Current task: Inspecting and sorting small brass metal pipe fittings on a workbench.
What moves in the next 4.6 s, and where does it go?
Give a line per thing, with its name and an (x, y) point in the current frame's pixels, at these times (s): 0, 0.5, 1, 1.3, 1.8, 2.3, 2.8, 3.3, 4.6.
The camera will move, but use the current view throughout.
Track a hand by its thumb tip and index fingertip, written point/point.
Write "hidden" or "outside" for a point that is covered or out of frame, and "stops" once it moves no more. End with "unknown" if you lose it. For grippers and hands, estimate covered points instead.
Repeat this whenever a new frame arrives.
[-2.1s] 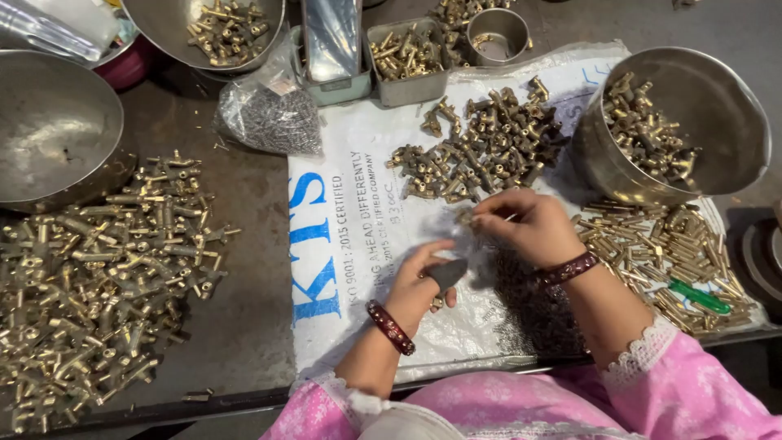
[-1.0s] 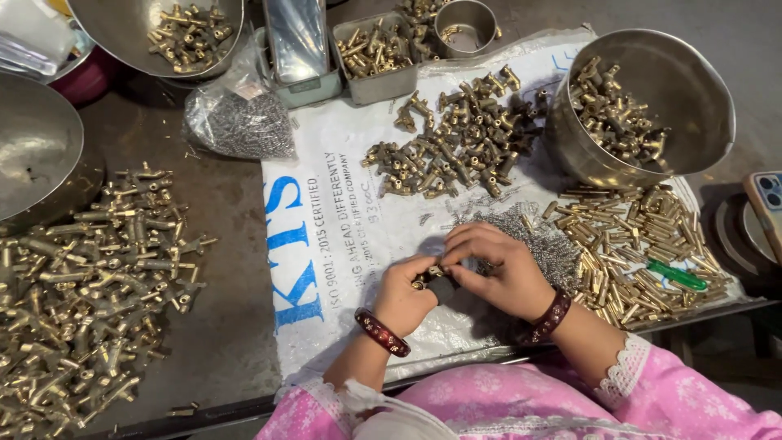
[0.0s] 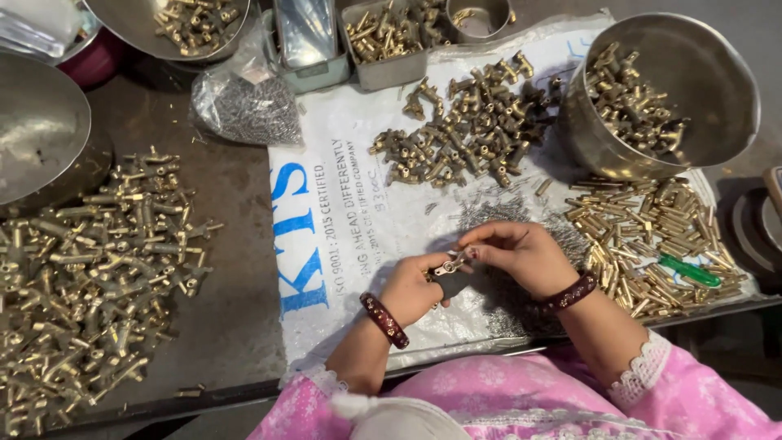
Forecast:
handful of brass fittings: (445, 268) (435, 296) (425, 287) (427, 280) (424, 288) (438, 306) (432, 288) (439, 257) (448, 260)
left hand: (461, 281)/(468, 270) (454, 263)/(466, 273) (436, 248)/(448, 265) (428, 232)/(444, 264) (425, 252)/(441, 262) (449, 281)/(460, 282) (437, 248)/(452, 232) (457, 268)/(461, 246) (456, 272)/(466, 258)
right hand: (475, 251)/(463, 242) (470, 272)/(459, 256) (480, 230)/(480, 225) (465, 252)/(461, 241) (443, 272)/(445, 264) (512, 178)/(513, 169) (488, 188)/(488, 176) (486, 199)/(481, 186) (480, 248)/(469, 235)

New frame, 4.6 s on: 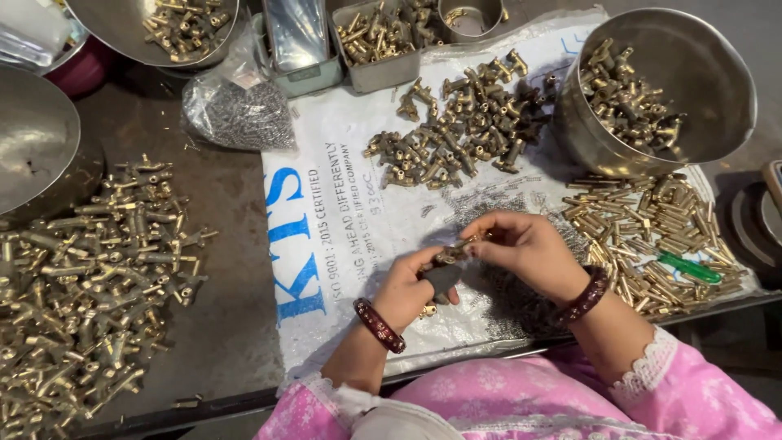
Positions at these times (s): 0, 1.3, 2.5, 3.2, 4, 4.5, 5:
handful of brass fittings: (445, 260) (426, 279) (424, 285) (165, 244) hidden hidden hidden
handful of brass fittings: hidden hidden hidden hidden (427, 248) (451, 258) (453, 261)
left hand: (453, 273)/(463, 258) (425, 240)/(444, 261) (419, 238)/(440, 247) (186, 227)/(168, 220) (437, 262)/(451, 238) (456, 280)/(472, 253) (465, 277)/(475, 258)
right hand: (476, 248)/(465, 235) (498, 255)/(494, 245) (441, 263)/(441, 252) (532, 178)/(537, 167) (518, 188)/(511, 178) (491, 194)/(492, 183) (474, 261)/(471, 252)

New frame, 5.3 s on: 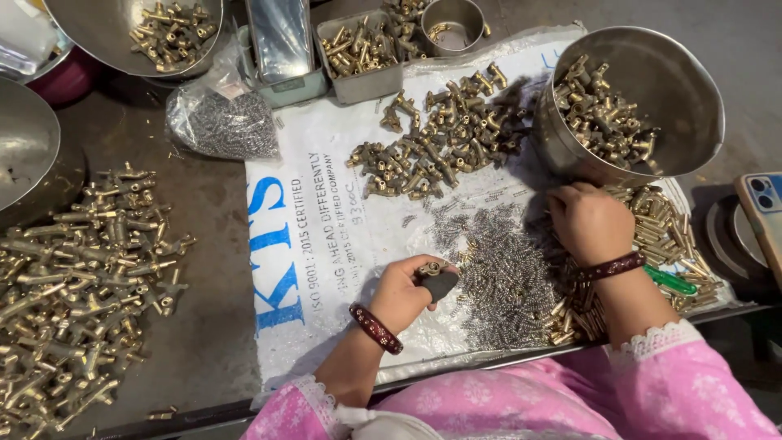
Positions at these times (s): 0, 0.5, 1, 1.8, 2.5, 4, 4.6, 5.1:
handful of brass fittings: (430, 269) (441, 271) (440, 271) (439, 291) (414, 269) (423, 269) (399, 253) (402, 237)
left hand: (443, 287)/(455, 270) (449, 292)/(463, 273) (450, 289)/(459, 266) (445, 273)/(452, 287) (412, 234)/(432, 269) (428, 261)/(442, 251) (420, 256)/(423, 235) (403, 251)/(402, 220)
right hand: (550, 201)/(555, 195) (577, 198)/(579, 204) (463, 257)/(455, 246) (462, 278)/(454, 258) (462, 256)/(461, 248) (463, 174)/(460, 167) (527, 193)/(529, 187) (469, 236)/(460, 222)

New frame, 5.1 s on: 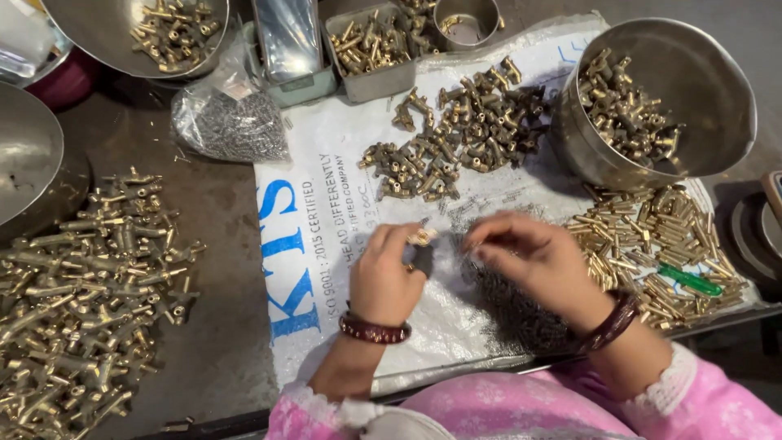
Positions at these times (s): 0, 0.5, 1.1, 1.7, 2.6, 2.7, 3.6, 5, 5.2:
handful of brass fittings: (415, 251) (456, 291) (453, 285) (451, 286) (432, 297) (424, 288) (423, 292) (431, 298) (427, 286)
left hand: (416, 265)/(415, 233) (463, 306)/(464, 273) (468, 290)/(471, 288) (457, 308)/(466, 301) (441, 265)/(453, 278) (428, 255)/(442, 277) (416, 248)/(436, 274) (444, 280)/(450, 282) (434, 279)/(442, 279)
right hand: (486, 251)/(476, 237) (486, 281)/(483, 272) (548, 228)/(546, 214) (472, 275)/(454, 262) (496, 235)/(490, 219) (500, 241)/(495, 230) (441, 284)/(444, 273) (512, 177)/(508, 165) (523, 176)/(521, 168)

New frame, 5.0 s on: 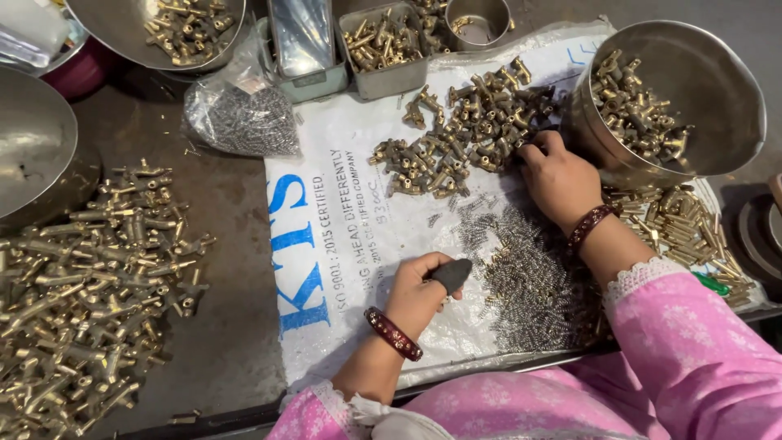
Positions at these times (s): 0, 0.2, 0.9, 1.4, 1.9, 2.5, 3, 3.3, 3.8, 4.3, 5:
handful of brass fittings: (442, 288) (437, 277) (433, 271) (439, 269) (449, 268) (456, 279) (457, 276) (449, 272) (457, 285) (449, 303) (440, 290)
left hand: (456, 271)/(462, 273) (445, 270)/(453, 270) (454, 269)/(450, 253) (465, 277)/(451, 259) (463, 284)/(464, 263) (476, 289)/(474, 274) (478, 286)/(486, 273) (466, 285)/(473, 273) (478, 296)/(483, 281) (465, 273)/(477, 285) (442, 248)/(460, 278)
right hand: (525, 167)/(522, 155) (537, 166)/(536, 157) (528, 200)/(520, 183) (496, 207)/(494, 200) (477, 263)/(473, 251) (524, 240)/(518, 226) (602, 205)/(606, 196) (492, 259)/(485, 248) (481, 264)/(471, 264) (499, 270)/(493, 256) (491, 263)/(484, 253)

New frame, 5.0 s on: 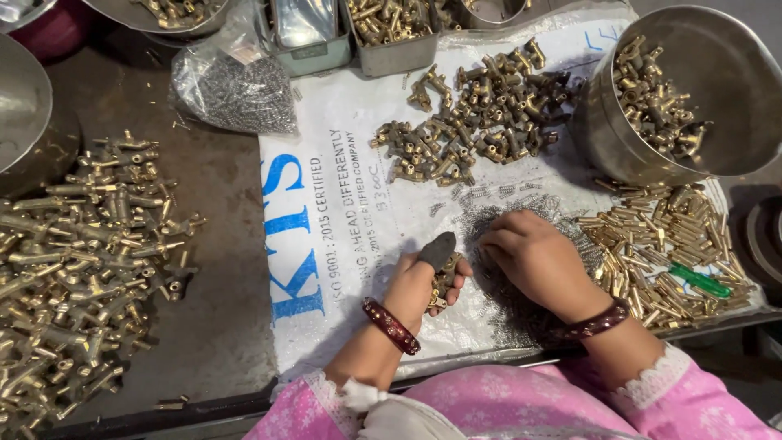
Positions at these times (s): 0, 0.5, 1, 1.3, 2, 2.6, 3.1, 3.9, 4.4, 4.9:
handful of brass fittings: (442, 284) (438, 289) (455, 301) (454, 305) (456, 270) (451, 270) (449, 275) (472, 273) (459, 274) (452, 303)
left hand: (445, 240)/(463, 271) (444, 241)/(457, 264) (472, 269)/(482, 265) (474, 275)/(478, 274) (481, 279)/(483, 263) (470, 281)/(471, 261) (468, 288)/(466, 262) (481, 285)/(482, 257) (480, 285)/(475, 257) (479, 281)/(489, 286)
right hand: (495, 257)/(488, 246) (462, 277)/(465, 264) (505, 162)/(509, 135) (493, 161)/(494, 149) (488, 193)/(481, 187) (482, 231)/(474, 213) (474, 273)/(475, 262) (598, 210)/(605, 198) (490, 257)/(479, 247) (483, 277)/(467, 267)

